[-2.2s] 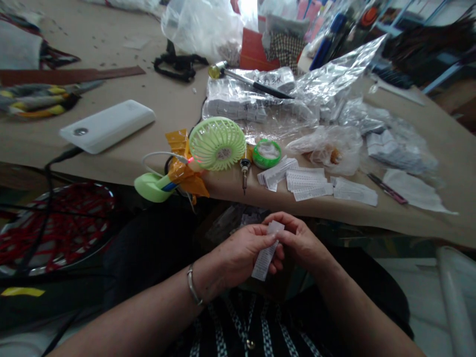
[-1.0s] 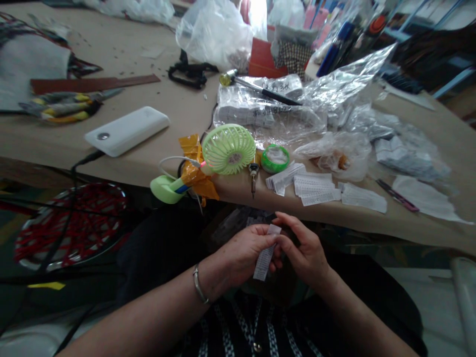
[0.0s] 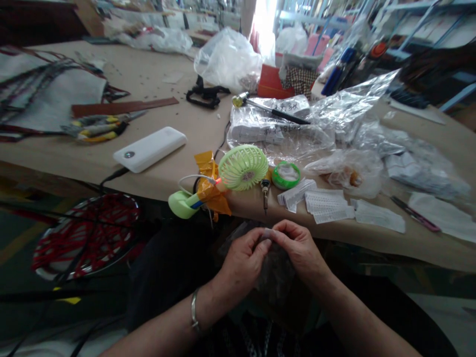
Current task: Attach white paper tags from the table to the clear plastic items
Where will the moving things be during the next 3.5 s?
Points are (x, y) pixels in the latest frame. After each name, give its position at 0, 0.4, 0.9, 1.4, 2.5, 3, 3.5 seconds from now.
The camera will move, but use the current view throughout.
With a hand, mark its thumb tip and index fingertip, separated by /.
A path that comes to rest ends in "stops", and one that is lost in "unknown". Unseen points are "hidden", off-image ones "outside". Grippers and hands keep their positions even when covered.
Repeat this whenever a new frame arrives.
white paper tag bundle: (266, 236) (264, 227) (264, 218) (265, 215) hidden hidden hidden
left hand: (271, 242)/(279, 239) (263, 223)/(266, 232) (261, 215)/(263, 227) (260, 212)/(261, 223) (259, 239)/(265, 235) (280, 238)/(283, 247) (300, 223)/(296, 225)
right hand: (271, 233)/(273, 239) (266, 222)/(267, 229) (268, 217)/(265, 220) (267, 213)/(266, 217) (292, 216)/(293, 202) (300, 214)/(294, 215) (298, 213)/(293, 214)

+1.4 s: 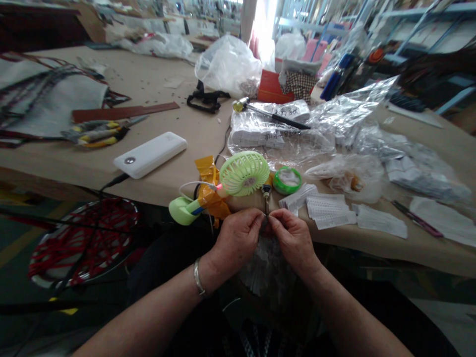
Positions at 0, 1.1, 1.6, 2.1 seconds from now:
left hand: (262, 218)/(262, 229) (261, 245)/(267, 240) (282, 245)/(285, 254) (302, 229)/(297, 231)
right hand: (269, 219)/(268, 223) (294, 222)/(294, 207) (301, 220)/(296, 220) (300, 219)/(295, 220)

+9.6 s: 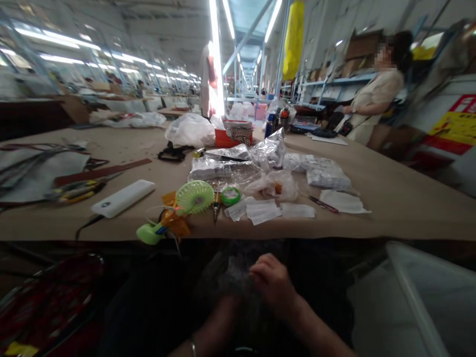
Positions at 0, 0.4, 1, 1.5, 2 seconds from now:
white paper tag: hidden (248, 284) (243, 275) (245, 269) (244, 277)
white paper tag: hidden (263, 216) (261, 217) (263, 216) (245, 253)
right hand: (252, 274)/(249, 277) (263, 229)/(260, 217) (263, 223)/(260, 218) (265, 223)/(261, 222) (251, 259)/(245, 261)

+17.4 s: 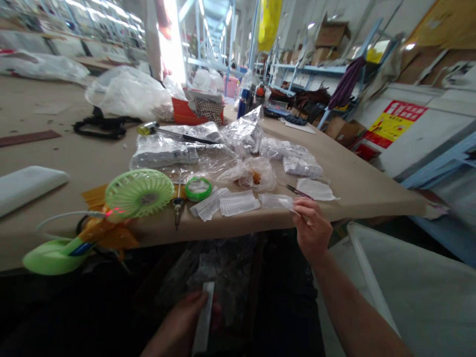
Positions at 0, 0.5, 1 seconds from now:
white paper tag bundle: (204, 316) (208, 305) (202, 317)
white paper tag: (289, 205) (214, 291) (209, 296)
left hand: (216, 285)/(216, 293) (215, 277)/(216, 276) (214, 278)/(218, 279)
right hand: (295, 213)/(291, 210) (222, 312)/(213, 318) (219, 315)/(211, 319)

